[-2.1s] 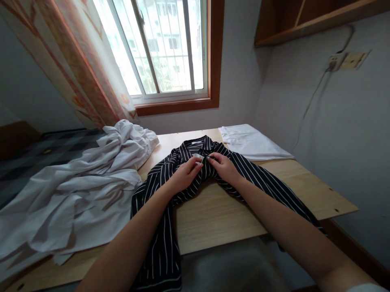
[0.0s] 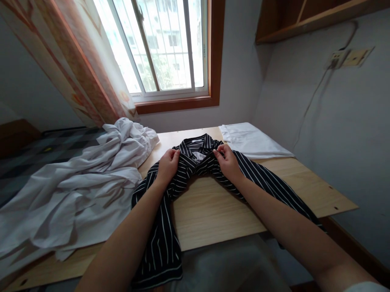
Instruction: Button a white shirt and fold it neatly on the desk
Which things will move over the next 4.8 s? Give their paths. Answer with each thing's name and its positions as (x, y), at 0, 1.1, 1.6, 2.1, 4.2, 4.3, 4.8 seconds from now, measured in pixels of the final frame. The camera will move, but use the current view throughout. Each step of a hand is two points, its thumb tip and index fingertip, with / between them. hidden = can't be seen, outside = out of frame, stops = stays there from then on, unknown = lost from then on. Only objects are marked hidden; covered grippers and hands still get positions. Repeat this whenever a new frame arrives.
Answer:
black shirt with white stripes: (196, 169) (201, 170) (201, 170) (200, 174) (69, 178) (72, 178) (80, 167)
left hand: (180, 150)/(180, 157) (203, 164)/(206, 162) (203, 162)/(201, 164) (202, 162)/(201, 166) (134, 145)/(122, 142) (132, 148)/(120, 145) (117, 131)/(89, 124)
right hand: (214, 150)/(217, 152) (224, 144)/(225, 149) (220, 146)/(221, 150) (224, 142)/(221, 147) (234, 151)/(232, 146) (236, 149)/(236, 143) (236, 146)/(237, 147)

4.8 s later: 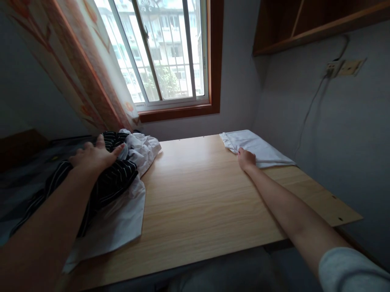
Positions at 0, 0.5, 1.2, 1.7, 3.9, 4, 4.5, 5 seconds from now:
black shirt with white stripes: (88, 180) (76, 187) stops
white button-up shirt: (256, 150) (235, 158) (230, 180) (236, 212) (227, 212) (226, 207) (221, 207) (218, 210)
left hand: (123, 142)/(97, 136) (183, 175)/(188, 160) (185, 183)/(186, 183) (178, 163)/(177, 165) (140, 159)/(140, 154) (158, 166)/(161, 153) (205, 194)/(204, 181) (205, 170)/(210, 161)
right hand: (237, 153)/(238, 154) (233, 174)/(238, 180) (260, 169)/(260, 173) (286, 128)/(287, 135) unknown

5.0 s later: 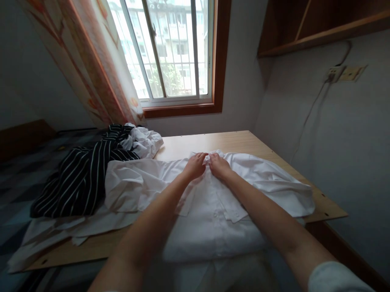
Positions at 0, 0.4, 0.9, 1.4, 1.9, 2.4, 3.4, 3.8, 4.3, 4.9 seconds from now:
left hand: (203, 165)/(208, 157) (199, 164)/(204, 161) (200, 168)/(204, 166) (203, 166)/(205, 167) (204, 167)/(204, 168) (204, 166)/(203, 167) (202, 163)/(199, 163) (203, 173)/(210, 173) (210, 175)/(212, 176) (212, 177)/(210, 178)
right hand: (210, 161)/(208, 156) (209, 162)/(208, 163) (207, 164)/(209, 165) (207, 164)/(209, 165) (206, 165)/(207, 166) (206, 169)/(204, 168) (208, 163)/(210, 167) (214, 155)/(213, 157) (218, 153)/(218, 155) (217, 154)/(217, 156)

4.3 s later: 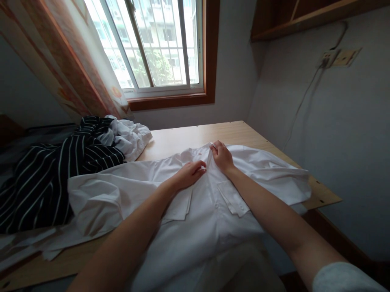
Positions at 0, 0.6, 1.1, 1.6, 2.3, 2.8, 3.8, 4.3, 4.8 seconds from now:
white button-up shirt: (211, 200) (212, 201) (212, 201) (212, 201) (212, 201) (212, 201) (211, 201) (206, 180) (205, 179)
left hand: (204, 170)/(207, 170) (206, 171)/(204, 173) (205, 172)/(205, 175) (205, 172)/(202, 177) (207, 173)/(203, 175) (207, 172)/(204, 174) (203, 190)/(198, 175) (197, 165)/(194, 156) (198, 168)/(201, 165)
right hand: (212, 146)/(212, 148) (210, 147)/(211, 149) (209, 149)/(209, 151) (210, 148)/(210, 151) (210, 148)/(210, 151) (210, 148)/(211, 151) (216, 191)/(213, 178) (207, 163)/(206, 156) (206, 165)/(196, 160)

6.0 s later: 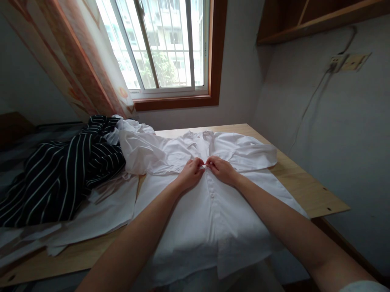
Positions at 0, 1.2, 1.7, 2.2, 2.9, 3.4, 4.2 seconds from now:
white button-up shirt: (208, 182) (209, 183) (209, 184) (209, 183) (208, 179) (206, 172) (206, 172)
left hand: (203, 169)/(204, 167) (205, 170)/(206, 172) (205, 170)/(207, 172) (204, 170)/(203, 172) (199, 163)/(198, 163) (201, 173)/(201, 164) (202, 171)/(201, 166)
right hand: (209, 165)/(207, 166) (211, 170)/(206, 167) (211, 170)/(206, 171) (212, 169)/(207, 169) (210, 158)/(207, 160) (206, 150)/(204, 152) (208, 167)/(201, 165)

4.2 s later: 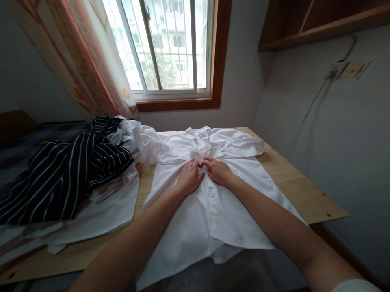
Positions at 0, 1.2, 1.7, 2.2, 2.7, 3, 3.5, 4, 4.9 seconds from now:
left hand: (203, 173)/(201, 168) (203, 169)/(208, 167) (204, 168)/(206, 167) (205, 168)/(205, 168) (203, 170)/(205, 173) (203, 168)/(201, 171) (199, 172)/(202, 169) (212, 179)/(215, 178) (212, 179)/(212, 180)
right hand: (208, 169)/(202, 167) (210, 164)/(208, 167) (209, 161)/(210, 165) (210, 167)/(208, 168) (210, 171)/(206, 169) (208, 170)/(212, 175) (214, 157)/(216, 163) (224, 149)/(223, 153) (222, 150)/(221, 154)

